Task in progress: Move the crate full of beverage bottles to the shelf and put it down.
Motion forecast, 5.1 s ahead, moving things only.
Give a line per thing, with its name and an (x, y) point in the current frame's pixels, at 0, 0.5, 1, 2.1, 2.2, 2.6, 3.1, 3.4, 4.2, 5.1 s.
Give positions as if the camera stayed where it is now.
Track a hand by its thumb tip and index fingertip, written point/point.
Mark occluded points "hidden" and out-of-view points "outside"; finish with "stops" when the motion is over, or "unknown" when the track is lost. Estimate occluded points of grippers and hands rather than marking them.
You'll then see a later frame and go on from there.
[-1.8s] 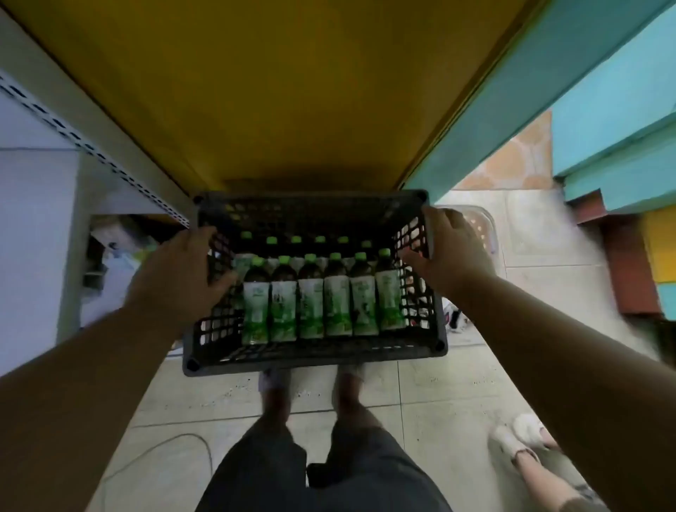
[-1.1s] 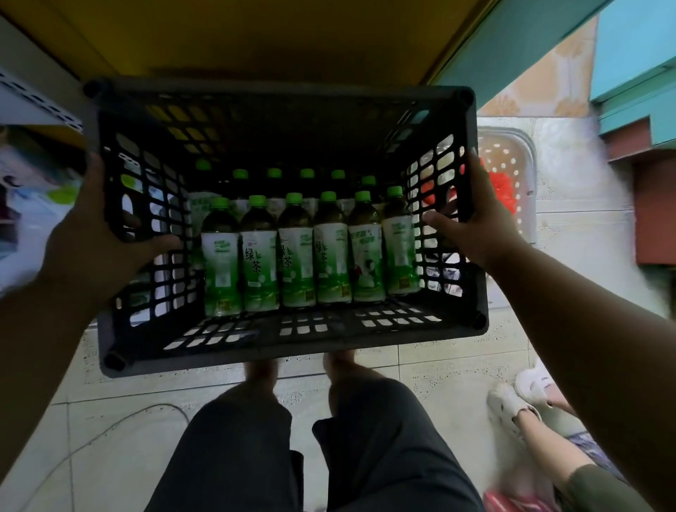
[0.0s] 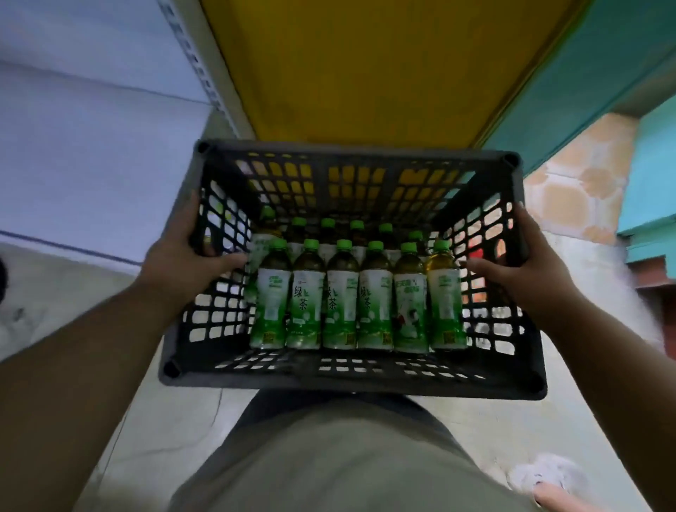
black plastic crate: (355, 270) (251, 400) outside outside outside outside hidden hidden hidden hidden
green tea bottle: (271, 297) (184, 500) outside outside outside outside hidden hidden hidden hidden
green tea bottle: (306, 297) (228, 452) outside outside outside outside outside outside hidden outside
green tea bottle: (341, 297) (260, 427) outside outside outside outside outside outside hidden outside
green tea bottle: (375, 297) (290, 404) outside outside outside outside outside outside hidden outside
green tea bottle: (411, 299) (322, 382) outside outside outside outside outside outside hidden outside
left hand: (248, 253)/(199, 184) (111, 484)/outside outside outside outside unknown
right hand: (470, 265)/(509, 198) (334, 314)/(331, 205) outside outside outside outside unknown

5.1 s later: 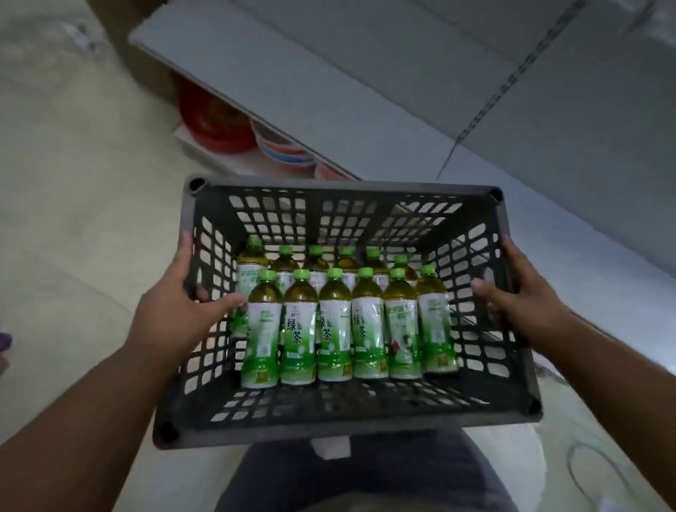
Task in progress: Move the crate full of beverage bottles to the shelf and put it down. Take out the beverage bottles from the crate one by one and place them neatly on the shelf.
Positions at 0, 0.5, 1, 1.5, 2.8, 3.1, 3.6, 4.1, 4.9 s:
black plastic crate: (346, 308) (308, 324) (312, 326) (320, 314) stops
green tea bottle: (263, 330) (274, 354) (296, 358) (297, 363) (282, 336) (327, 326) (516, 303) (540, 227) (509, 180)
green tea bottle: (299, 328) (292, 345) (304, 345) stops
green tea bottle: (335, 326) (311, 330) (317, 330) stops
green tea bottle: (369, 324) (329, 317) stops
green tea bottle: (402, 324) (348, 305) (344, 303) (342, 298) stops
left hand: (244, 294)/(180, 227) (249, 346)/(198, 335) (269, 356)/(229, 355) (278, 357)/(238, 355) (283, 358)/(236, 354) (320, 352)/(267, 337) (476, 312)/(438, 270) (511, 246)/(492, 204) (488, 227)/(457, 183)
right hand: (475, 285)/(503, 228) (355, 270)/(358, 235) (346, 279)/(344, 247) (342, 325)/(334, 292) (270, 339)/(267, 319) (305, 327)/(303, 302) (491, 288)/(507, 258) (525, 213)/(545, 195) (495, 180)/(522, 158)

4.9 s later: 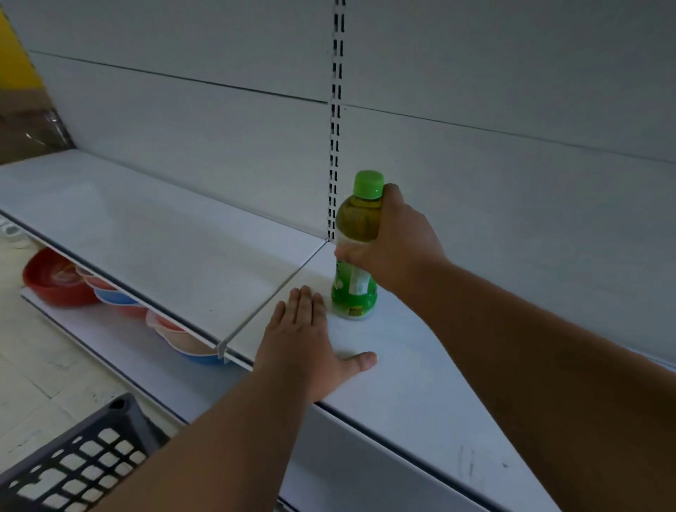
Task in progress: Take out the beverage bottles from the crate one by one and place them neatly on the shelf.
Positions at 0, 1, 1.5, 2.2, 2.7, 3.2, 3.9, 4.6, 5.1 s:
green tea bottle: (359, 246) (358, 206) stops
green tea bottle: outside outside outside outside outside outside hidden (415, 313) (400, 275)
left hand: (373, 355)/(313, 284) (365, 352)/(314, 285) outside outside outside outside unknown
right hand: (336, 251)/(370, 207) (354, 283)/(381, 221) outside outside outside outside unknown

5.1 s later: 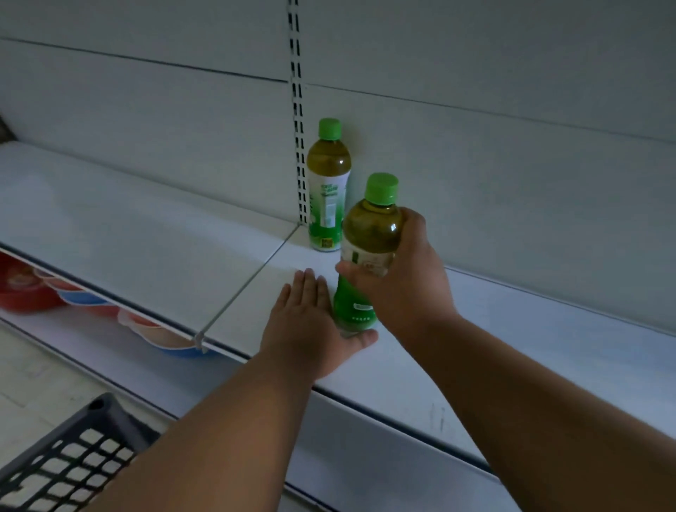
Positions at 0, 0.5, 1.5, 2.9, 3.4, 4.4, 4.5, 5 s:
green tea bottle: (367, 253) (366, 198) (376, 199) stops
green tea bottle: outside outside outside outside outside (619, 494) (549, 371) (441, 272)
left hand: (375, 329)/(318, 269) (372, 330)/(316, 266) outside outside outside outside/(393, 370) (532, 499)/(407, 330) (428, 353)/(371, 280)
right hand: (336, 267)/(384, 214) (343, 204)/(386, 164) outside/(69, 470) outside outside (550, 475)/(535, 242) (490, 341)/(522, 240) (408, 272)/(447, 228)

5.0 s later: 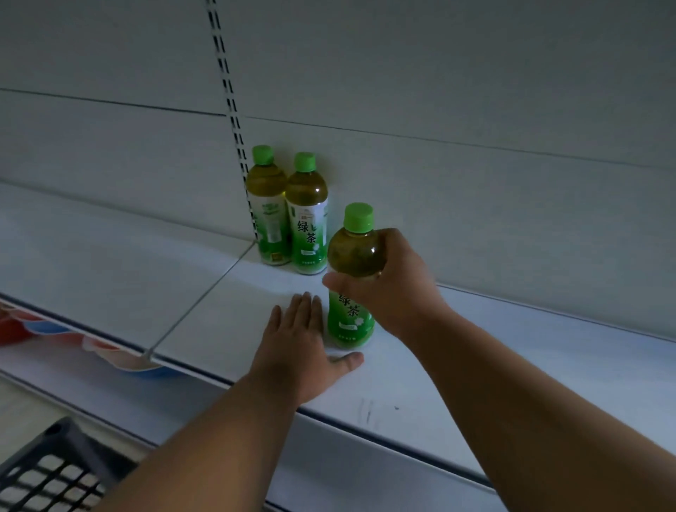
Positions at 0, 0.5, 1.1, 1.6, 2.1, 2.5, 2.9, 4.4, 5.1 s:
green tea bottle: (354, 277) (350, 245) (349, 220) (342, 221) stops
green tea bottle: outside outside outside outside outside outside outside outside (388, 303)
left hand: (361, 353)/(316, 290) (358, 353)/(316, 291) (359, 351)/(317, 289) (304, 392)/(271, 330) outside outside outside outside (412, 390)/(363, 320)
right hand: (324, 278)/(362, 237) (329, 255)/(358, 229) (323, 233)/(363, 209) (306, 375)/(307, 304) outside outside outside outside (348, 277)/(383, 228)

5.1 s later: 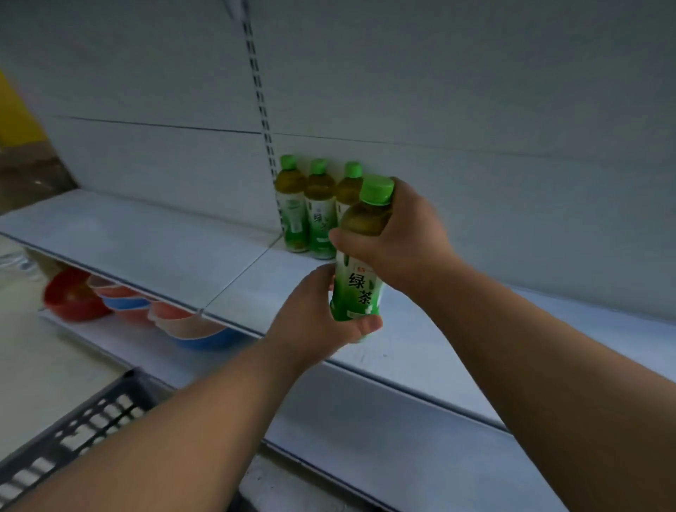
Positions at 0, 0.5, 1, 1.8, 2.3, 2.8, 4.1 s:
green tea bottle: (362, 257) (385, 250) (381, 238) (383, 217) stops
left hand: (379, 319)/(352, 277) (392, 316)/(356, 270) (391, 316)/(354, 270) (391, 312)/(355, 270) (242, 355)/(221, 320) outside outside
right hand: (332, 235)/(357, 204) (354, 235)/(391, 209) (360, 244)/(392, 217) (368, 240)/(413, 207) (266, 327)/(280, 289) (62, 510)/(74, 455) outside/(111, 507)

